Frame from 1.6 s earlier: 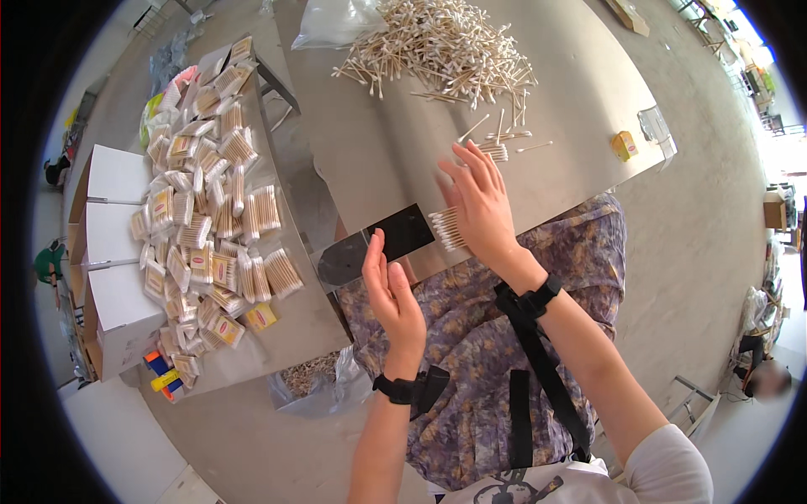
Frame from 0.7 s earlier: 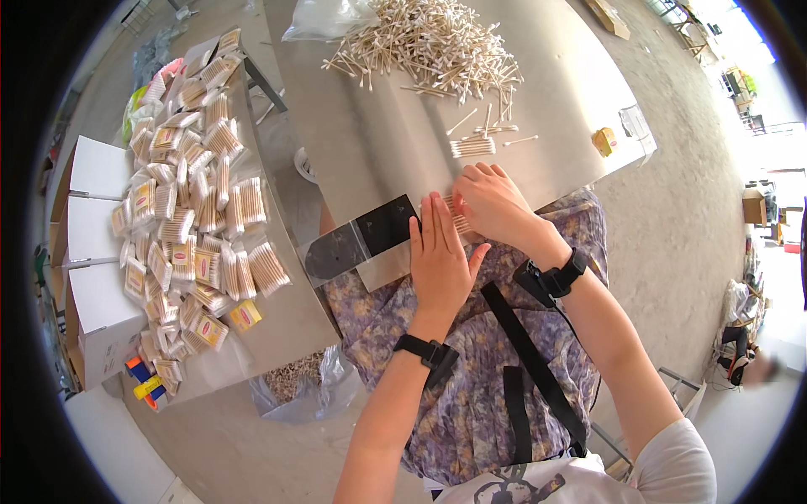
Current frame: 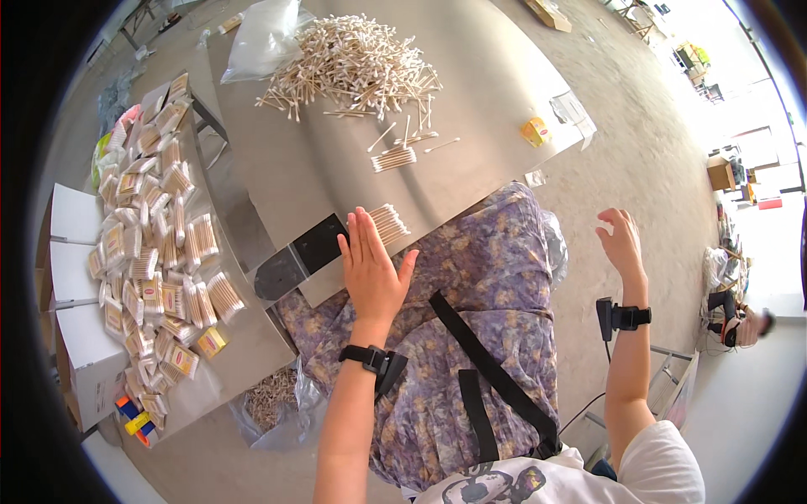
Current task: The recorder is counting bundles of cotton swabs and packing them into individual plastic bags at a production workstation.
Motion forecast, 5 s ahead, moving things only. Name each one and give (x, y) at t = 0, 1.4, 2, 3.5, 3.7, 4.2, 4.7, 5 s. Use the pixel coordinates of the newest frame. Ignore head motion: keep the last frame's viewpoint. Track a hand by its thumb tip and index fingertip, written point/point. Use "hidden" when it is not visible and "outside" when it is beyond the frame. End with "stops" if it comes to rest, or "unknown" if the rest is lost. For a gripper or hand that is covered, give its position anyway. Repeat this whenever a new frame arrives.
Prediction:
row of cotton swabs: (385, 226) (383, 227) (379, 229) (381, 233) (382, 232) (371, 223) (362, 234) (357, 242)
left hand: (415, 250)/(365, 211) (412, 253)/(359, 214) (401, 254)/(357, 217) (332, 231)/(317, 210) (347, 236)/(327, 212) (324, 221)/(312, 202) (314, 233)/(310, 209) (324, 236)/(314, 213)
right hand: (599, 230)/(601, 219) (574, 212)/(575, 210) (501, 175)/(496, 163) (401, 172)/(380, 169) (405, 185)/(384, 182) (399, 182)/(380, 176) (373, 192)/(369, 173) (347, 210)/(337, 180)

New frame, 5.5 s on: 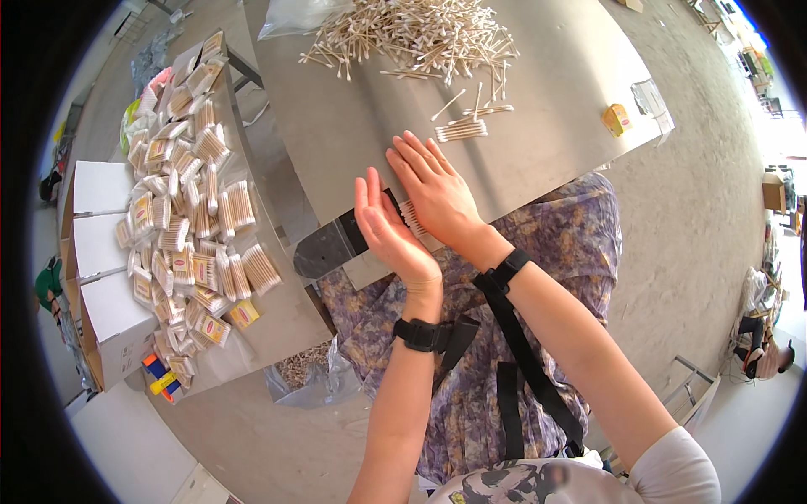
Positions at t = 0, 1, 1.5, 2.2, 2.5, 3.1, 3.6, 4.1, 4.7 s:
row of cotton swabs: (414, 218) (415, 217) (379, 222) (366, 224) (364, 225) (353, 234) (345, 235) stops
small clear plastic bag: (322, 251) (322, 251) (334, 247) (342, 240) (341, 240) (338, 244) (320, 249) (324, 247) (326, 255)
left hand: (360, 211)/(358, 176) (358, 218)/(357, 185) (349, 265)/(323, 222) (354, 255)/(335, 217) (352, 256)/(336, 218) (353, 255)/(335, 221) (335, 244)/(309, 216) (336, 234)/(325, 223) (324, 233)/(326, 231)
right hand: (405, 185)/(394, 153) (411, 184)/(395, 148) (375, 186)/(359, 154) (361, 190)/(345, 159) (358, 190)/(344, 158) (340, 202)/(326, 168) (380, 171)/(378, 147) (358, 193)/(352, 170) (360, 222)/(339, 182)

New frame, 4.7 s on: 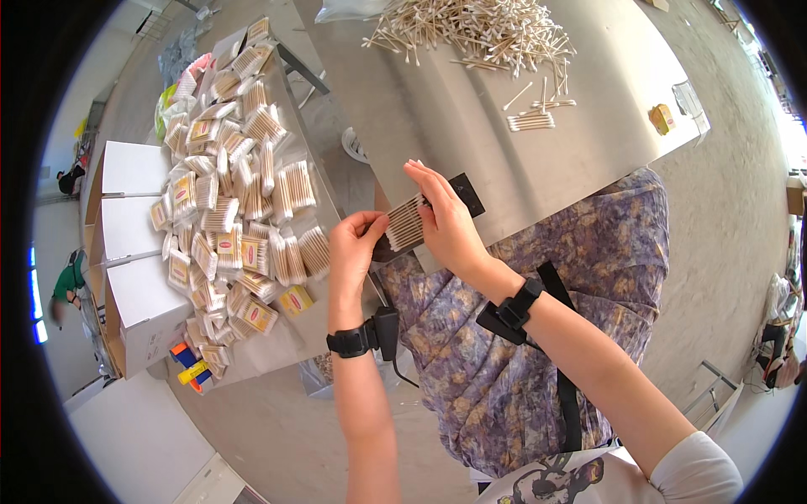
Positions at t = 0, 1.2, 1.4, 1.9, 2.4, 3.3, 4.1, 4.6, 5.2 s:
yellow label card: hidden hidden hidden hidden (659, 119) (630, 125) (449, 218) (432, 211) (418, 214)
small clear plastic bag: (386, 242) (387, 237) (390, 232) (392, 227) (372, 243) (370, 247) (379, 239) (388, 234) (388, 235)
left hand: (385, 218)/(386, 217) (368, 211)/(371, 222) (372, 208)/(375, 228) (408, 208)/(385, 222) (357, 227)/(354, 222) (353, 235)/(328, 221) (398, 240)/(372, 224) (406, 232)/(384, 203) (403, 233)/(393, 207)
right hand: (427, 207)/(409, 166) (443, 172)/(420, 155) (435, 178)/(417, 158) (548, 139)/(533, 118) (663, 126)/(674, 116) (621, 148)/(625, 124) (455, 218)/(460, 211) (441, 202)/(449, 186) (430, 204)/(441, 190)

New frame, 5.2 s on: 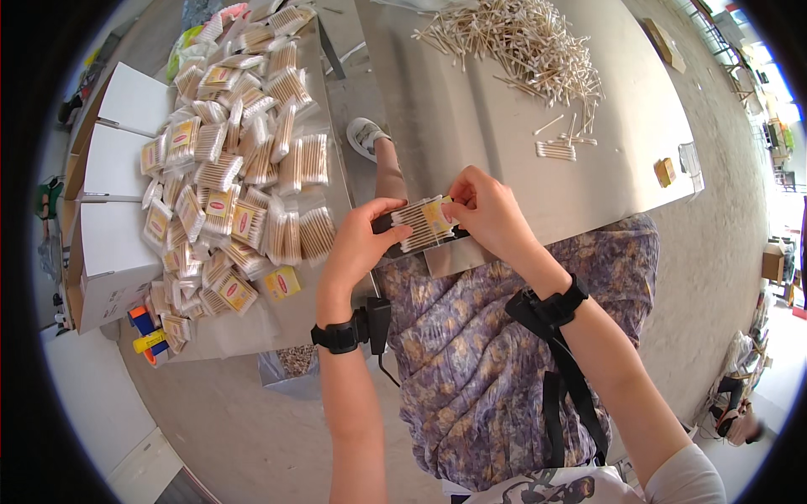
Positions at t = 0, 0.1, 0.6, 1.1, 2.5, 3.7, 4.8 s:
yellow label card: (438, 215) (434, 218) (420, 224) stops
small bunch of cotton swabs: (556, 149) (556, 149) (556, 149) (556, 149) (556, 149) (548, 169) (542, 175)
left hand: (409, 232)/(402, 204) (409, 231)/(402, 206) (409, 232)/(401, 204) (396, 220)/(382, 194) (529, 122)/(527, 117) (509, 179)/(510, 172) (552, 200)/(521, 148)
right hand: (445, 208)/(457, 197) (443, 212)/(454, 200) (432, 216)/(441, 205) (495, 212)/(497, 199) (589, 162)/(599, 143) (569, 174)/(565, 163) (589, 180)/(589, 158)

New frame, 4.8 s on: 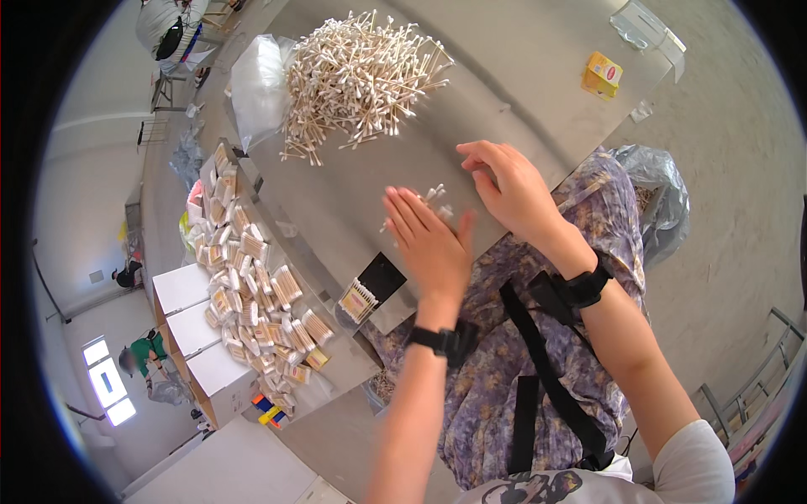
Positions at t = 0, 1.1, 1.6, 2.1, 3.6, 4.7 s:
small bunch of cotton swabs: (427, 205) (422, 227) (418, 228) (420, 230) (425, 228) (438, 226)
left hand: (469, 208)/(402, 188) (356, 254)/(339, 237) unknown
right hand: (482, 172)/(465, 151) (447, 158)/(447, 145) (434, 175)/(423, 155) (430, 182)/(412, 166) (440, 158)/(427, 147) (445, 140)/(428, 140)

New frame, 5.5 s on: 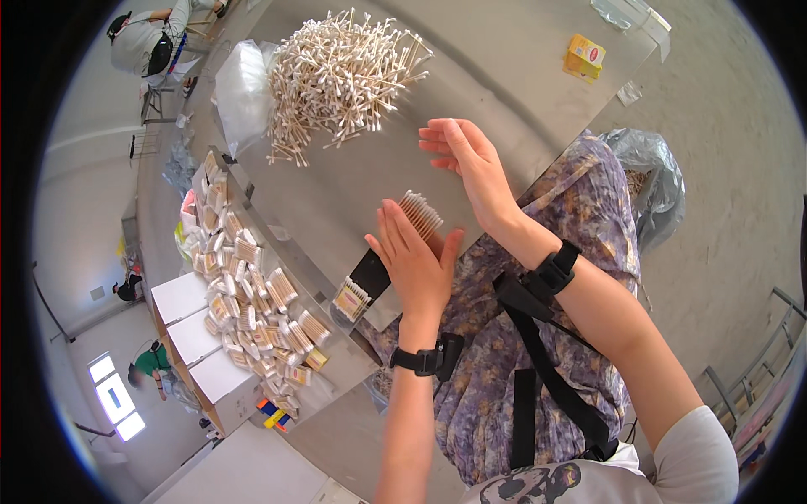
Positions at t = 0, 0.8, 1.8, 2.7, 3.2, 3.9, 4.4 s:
left hand: (456, 231)/(389, 203) (400, 232)/(354, 214) unknown
right hand: (450, 121)/(429, 128) (433, 144)/(415, 145) (459, 201)/(457, 213) (453, 191)/(448, 201) (448, 190)/(440, 196) (445, 189)/(437, 195) (438, 187)/(431, 191)

